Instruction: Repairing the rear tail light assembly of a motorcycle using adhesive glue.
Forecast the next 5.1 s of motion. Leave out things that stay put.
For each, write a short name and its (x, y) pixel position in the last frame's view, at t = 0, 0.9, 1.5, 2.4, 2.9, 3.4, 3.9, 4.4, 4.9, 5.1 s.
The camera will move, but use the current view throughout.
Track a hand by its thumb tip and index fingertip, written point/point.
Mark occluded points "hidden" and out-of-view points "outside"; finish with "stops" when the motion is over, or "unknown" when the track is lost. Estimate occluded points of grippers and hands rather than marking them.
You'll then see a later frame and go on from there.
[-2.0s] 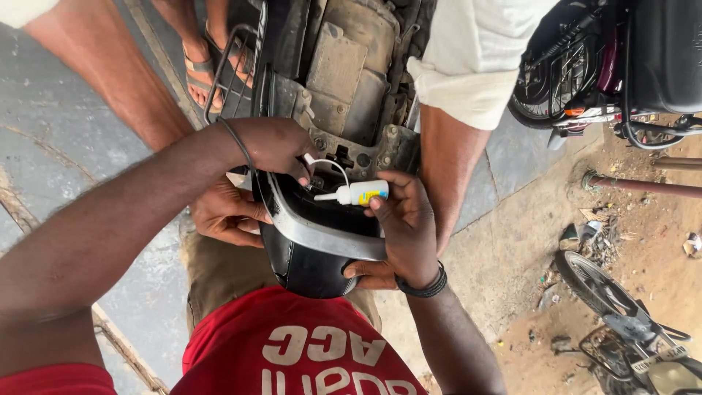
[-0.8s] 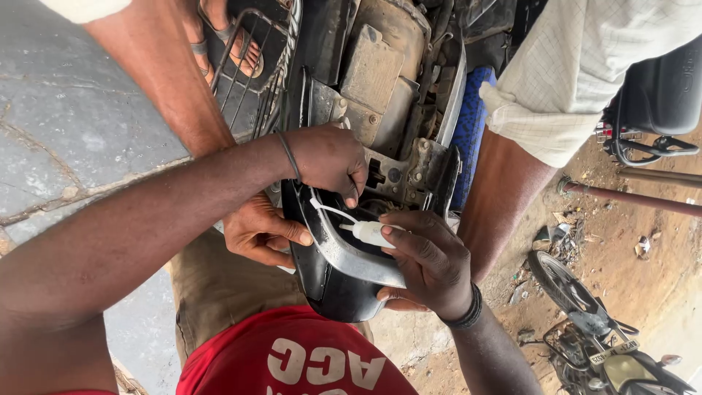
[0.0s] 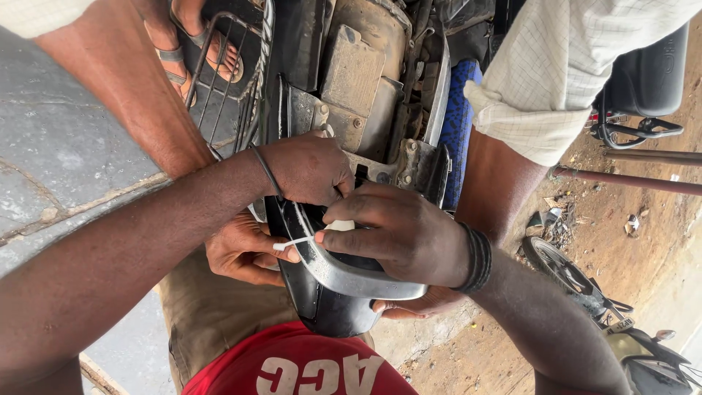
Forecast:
small white glue bottle with yellow label: (341, 227) (341, 216) (458, 254) (371, 244) (394, 231) (369, 222) (357, 213) (361, 208) (354, 204) (356, 205)
left hand: (335, 211)/(343, 204) (336, 212)/(328, 202) (335, 202)/(341, 193) (310, 352)/(285, 325) (343, 355)/(307, 284) (343, 290)/(292, 262) (339, 285)/(300, 266) (340, 286)/(307, 257) (338, 278)/(299, 250) (338, 276)/(298, 248)
right hand: (336, 258)/(323, 233) (353, 231)/(323, 229) (469, 274)/(475, 245) (371, 265)/(369, 242) (396, 256)/(384, 220) (373, 244)/(364, 221) (364, 235)/(358, 214) (364, 228)/(355, 210) (362, 224)/(351, 204) (361, 225)/(351, 203)

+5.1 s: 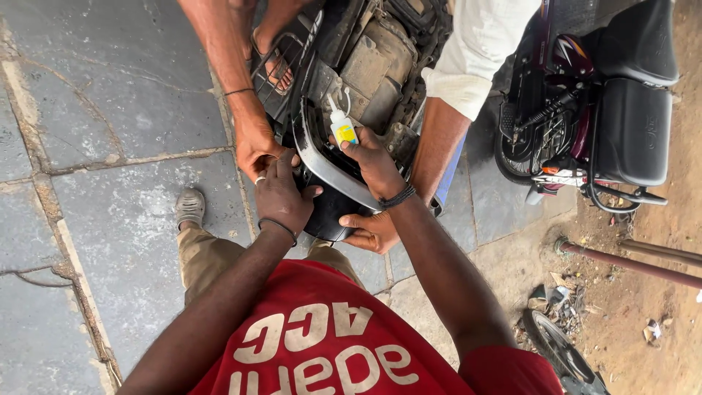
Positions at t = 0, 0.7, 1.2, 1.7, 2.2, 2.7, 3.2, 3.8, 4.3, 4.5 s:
small white glue bottle with yellow label: (342, 129) (343, 123) (342, 121) (340, 119) (342, 122) (342, 121) (398, 136) (354, 124) (362, 122) (387, 143)
right hand: (343, 142)/(339, 133) (345, 137)/(341, 128) (343, 134)/(340, 128) (340, 132)/(343, 128) (341, 135)/(342, 131) (342, 134)/(344, 132) (392, 153)/(391, 140) (351, 141)/(355, 135) (358, 137)/(358, 133) (381, 160)/(380, 151)

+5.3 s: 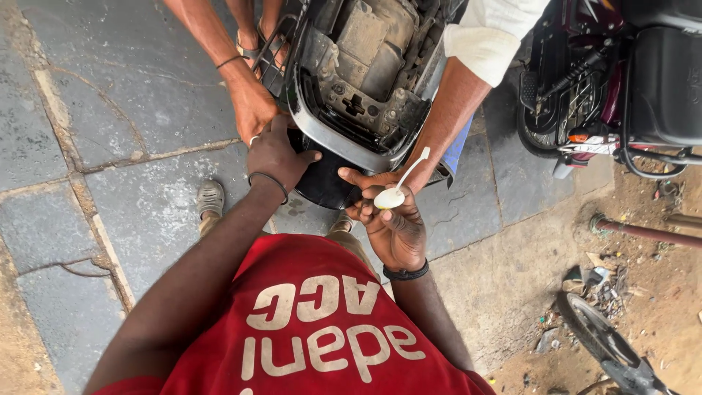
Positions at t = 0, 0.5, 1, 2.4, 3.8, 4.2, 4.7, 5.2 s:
small white glue bottle with yellow label: (389, 199) (348, 204) (336, 201) (347, 200) (365, 220) (362, 214) (367, 206) (380, 228)
left hand: (315, 156)/(289, 125) (255, 186)/(248, 176) (255, 189)/(252, 178) (260, 187)/(258, 178) (271, 191)/(269, 178) stops
right hand: (386, 214)/(375, 191) (349, 219)/(351, 198) (335, 211)/(343, 197) (340, 208)/(355, 197) (356, 226)/(372, 225) (353, 221)/(368, 221) (356, 210)/(371, 213) (376, 239)/(382, 230)

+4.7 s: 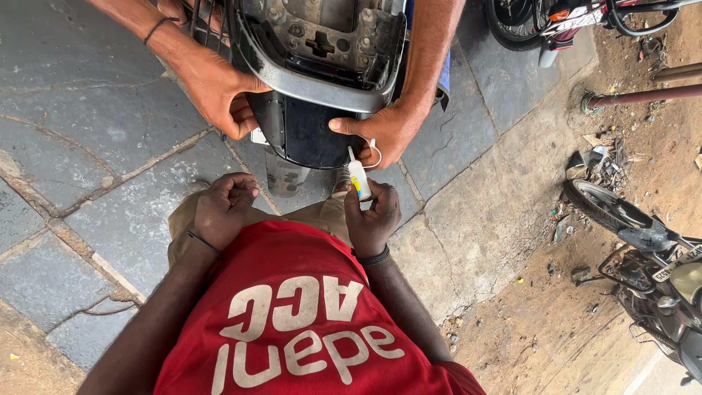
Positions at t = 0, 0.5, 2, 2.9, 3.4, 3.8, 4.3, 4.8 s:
small white glue bottle with yellow label: (359, 180) (378, 199) (399, 289) (300, 365) (318, 338) (319, 326) (306, 369) (302, 365)
left hand: (254, 193)/(251, 180) (254, 196)/(249, 182) (402, 303)/(416, 283) outside/(292, 389) (327, 389)/(311, 379) (328, 378)/(314, 370) (314, 371)/(303, 365) (315, 365)/(296, 361)
right hand: (348, 188)/(365, 187) (376, 211)/(381, 199) (394, 294)/(404, 285) (316, 335)/(313, 334) (335, 294)/(339, 291) (335, 279)/(346, 278) (320, 242)/(331, 242) (309, 239)/(315, 239)

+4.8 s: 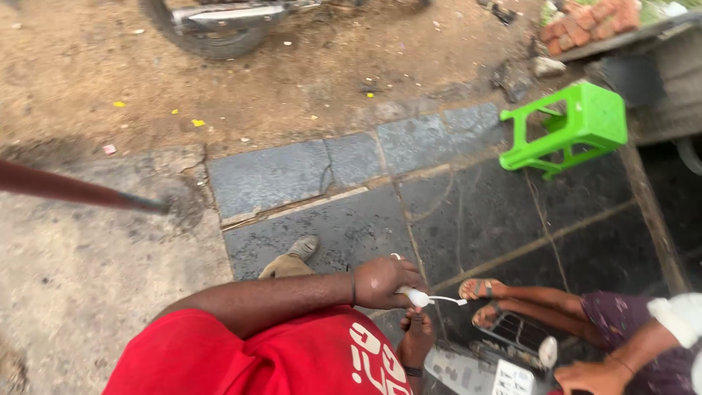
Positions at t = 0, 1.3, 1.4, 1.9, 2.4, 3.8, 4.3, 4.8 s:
small white glue bottle with yellow label: (415, 296) (425, 322) (444, 323) (509, 291) (527, 312) (528, 301) (535, 303) (538, 314)
left hand: (410, 307)/(423, 293) (417, 333)/(437, 318) (439, 331)/(455, 317) (510, 295)/(525, 287) (438, 238)/(441, 231) (378, 213)/(375, 206) (379, 212)/(375, 205) (391, 202)/(387, 195)
right hand: (420, 308)/(410, 312) (409, 322)/(421, 313) (430, 323)/(440, 316) (493, 292)/(503, 293) (517, 308)/(531, 318) (520, 298)/(534, 307) (527, 299)/(539, 308) (533, 307)/(542, 319)

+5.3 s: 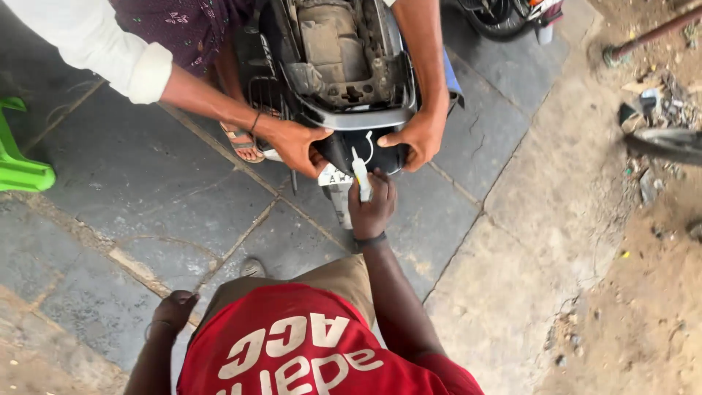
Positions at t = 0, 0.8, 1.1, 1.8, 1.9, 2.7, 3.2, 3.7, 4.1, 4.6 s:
small white glue bottle with yellow label: (361, 174) (326, 158) (321, 160) (324, 165) (326, 175) (395, 243) (406, 225) (408, 183) stops
left hand: (203, 296)/(192, 296) (140, 313)/(134, 315) (144, 307)/(138, 309) (143, 306)/(136, 308) (144, 302)/(138, 301) (250, 279)/(256, 277) (322, 237)/(301, 244) (315, 150)/(306, 118) (322, 149)/(321, 121) (307, 145)/(328, 119)
right hand: (358, 181)/(370, 176) (322, 164)/(333, 158) (317, 166)/(327, 161) (319, 170)/(331, 167) (323, 180)/(334, 179) (391, 252)/(398, 245) (404, 233)/(412, 221) (410, 203)/(410, 189) (412, 195)/(414, 179) (412, 198)/(414, 183)

